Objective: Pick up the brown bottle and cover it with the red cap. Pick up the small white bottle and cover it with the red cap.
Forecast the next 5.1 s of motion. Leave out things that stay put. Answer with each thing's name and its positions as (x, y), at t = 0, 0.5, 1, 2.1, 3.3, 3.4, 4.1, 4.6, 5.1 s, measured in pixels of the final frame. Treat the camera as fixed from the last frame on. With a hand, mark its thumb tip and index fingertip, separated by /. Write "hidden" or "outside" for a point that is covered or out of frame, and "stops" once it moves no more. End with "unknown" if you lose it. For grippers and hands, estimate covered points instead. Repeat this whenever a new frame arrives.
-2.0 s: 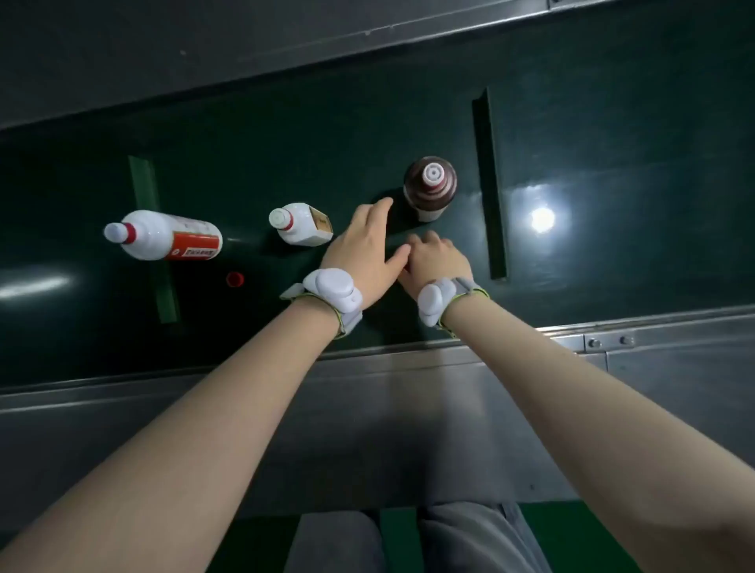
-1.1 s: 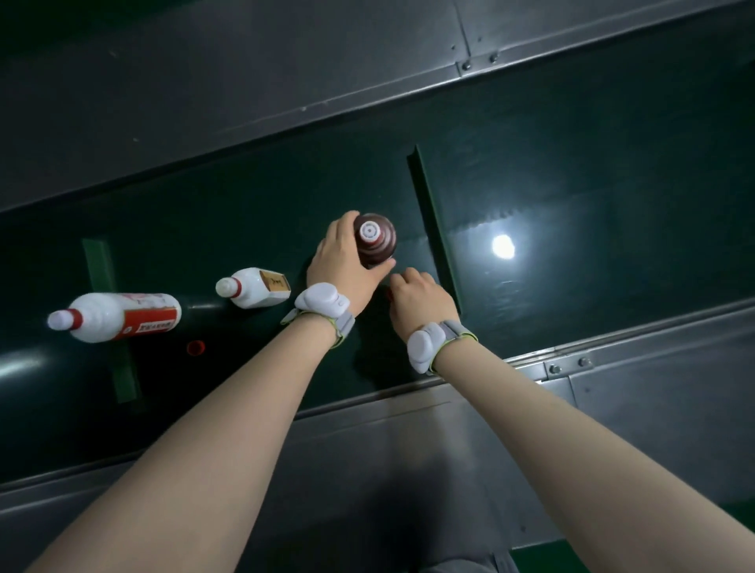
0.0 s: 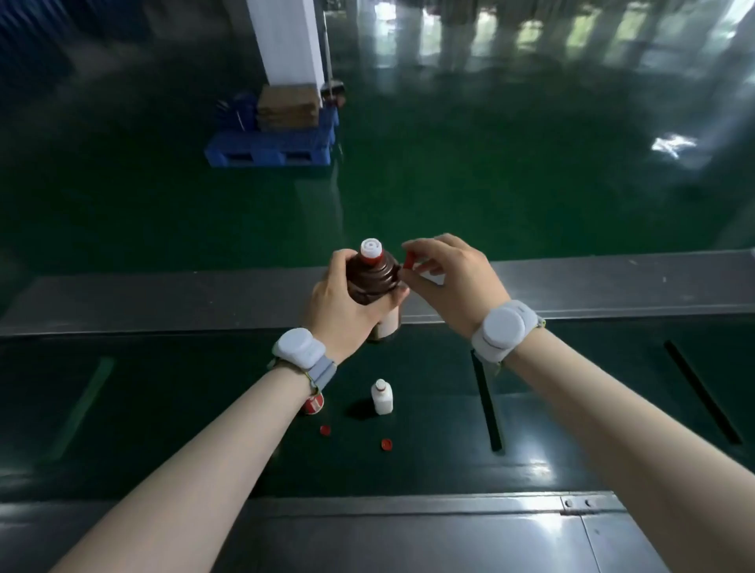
brown bottle: (375, 289) (226, 316) (115, 370) (231, 365) (437, 338) (439, 341) (459, 386) (455, 391) hidden
red cap: (409, 259) (196, 244) (35, 274) hidden (442, 306) (443, 312) hidden hidden hidden
left hand: (406, 292)/(366, 263) (256, 327)/(205, 275) (115, 390)/(85, 310) (247, 404)/(189, 330) (469, 349)/(429, 317) (471, 353)/(435, 324) (444, 385)/(431, 364) (403, 402)/(397, 395) (397, 418)/(388, 411)
right hand: (405, 272)/(406, 248) (183, 267)/(182, 236) outside/(69, 259) (131, 270)/(245, 312) (436, 308)/(453, 309) (440, 313)/(454, 314) (470, 367)/(476, 367) (462, 378)/(466, 376) (441, 382)/(440, 379)

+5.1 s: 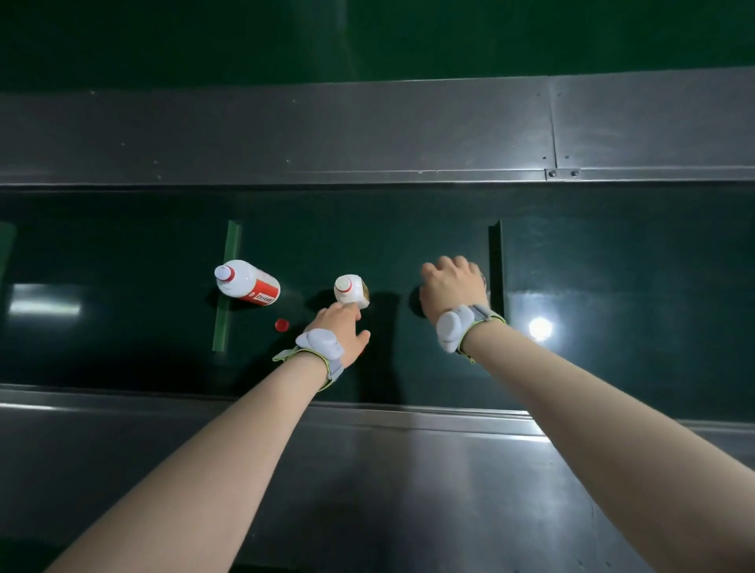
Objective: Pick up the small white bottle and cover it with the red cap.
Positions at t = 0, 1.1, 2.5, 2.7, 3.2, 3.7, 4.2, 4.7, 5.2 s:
small white bottle: (352, 292) (352, 292) (349, 301) (329, 317) (128, 360) hidden hidden hidden hidden
red cap: hidden (367, 316) (395, 317) (368, 313) (16, 333) hidden hidden hidden hidden
left hand: (365, 331)/(356, 317) (377, 328)/(365, 312) (349, 313)/(335, 303) (327, 335)/(312, 319) (96, 412)/(55, 347) unknown
right hand: (434, 287)/(434, 282) (364, 308)/(372, 329) (386, 324)/(393, 323) (348, 326)/(359, 322) outside unknown

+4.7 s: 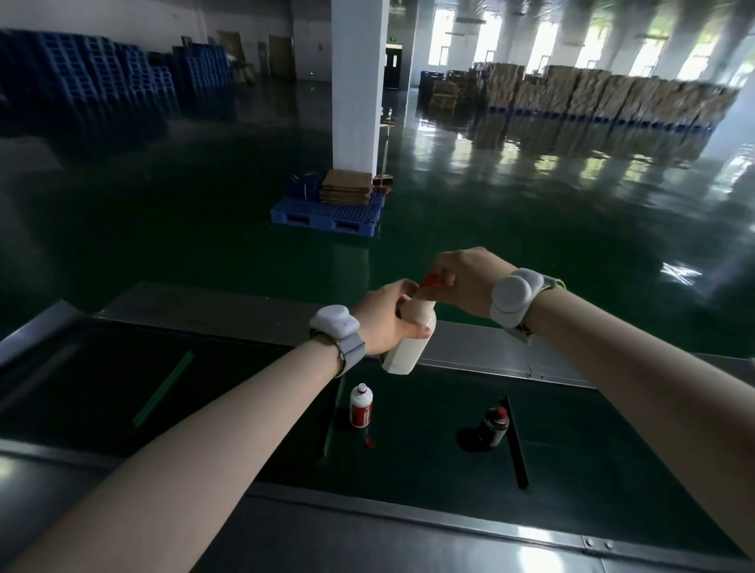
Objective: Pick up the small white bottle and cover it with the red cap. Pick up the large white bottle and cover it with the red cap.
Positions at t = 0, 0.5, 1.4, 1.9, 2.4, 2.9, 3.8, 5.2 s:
small white bottle: (409, 334) (444, 337) (462, 358) (444, 412) (438, 420) stops
large white bottle with red label: (361, 406) (361, 406) (361, 406) (361, 406) (361, 406) (361, 406) (363, 399) (406, 338)
red cap: (431, 281) (452, 302) (476, 327) (443, 395) (443, 408) stops
red cap: (369, 443) (369, 443) (369, 443) (369, 443) (369, 443) (369, 443) (376, 430) (419, 305)
left hand: (432, 332)/(422, 298) (470, 330)/(455, 300) (481, 355)/(465, 332) (402, 410)/(390, 404) (377, 422)/(367, 426) (372, 404)/(350, 393) (374, 403)/(359, 388) (423, 340)/(402, 319)
right hand: (415, 288)/(434, 286) (453, 279)/(482, 298) (465, 320)/(482, 340) (456, 404)/(455, 401) (453, 415)/(452, 412) (431, 399)/(442, 398) (376, 428)/(380, 427) (415, 306)/(416, 303)

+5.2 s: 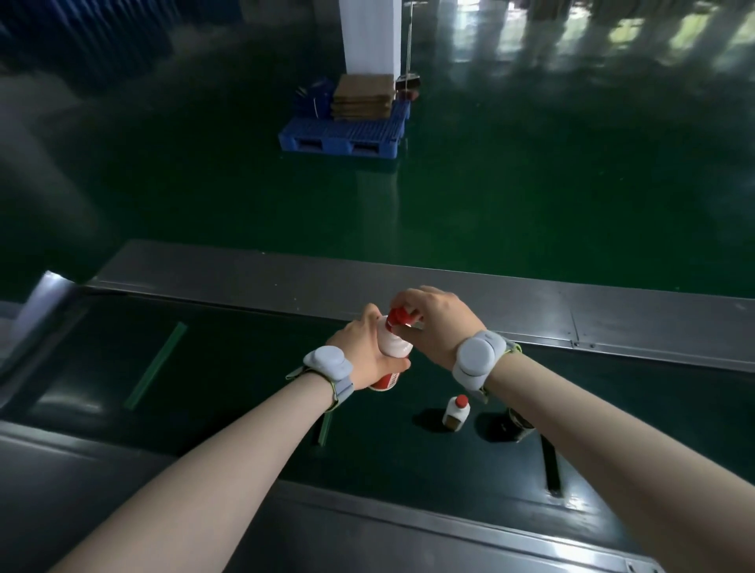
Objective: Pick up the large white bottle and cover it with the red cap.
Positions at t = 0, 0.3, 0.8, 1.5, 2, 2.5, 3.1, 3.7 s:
large white bottle with red label: (390, 351) (390, 352) (385, 355) (384, 344) (378, 338) (376, 345) (378, 362) (377, 388)
red cap: (400, 315) (402, 315) hidden hidden hidden hidden (374, 358) (371, 388)
left hand: (411, 362)/(381, 327) (408, 365)/(383, 325) (408, 365)/(385, 321) (401, 359)/(365, 326) (397, 353)/(362, 324) (397, 356)/(370, 326) (386, 377)/(371, 351) (386, 401)/(370, 378)
right hand: (391, 322)/(395, 313) (397, 319)/(398, 312) (379, 317)/(392, 304) (393, 301)/(411, 321) (377, 294)/(404, 321) (378, 297)/(405, 317) (401, 333)/(409, 352) (430, 381)/(431, 400)

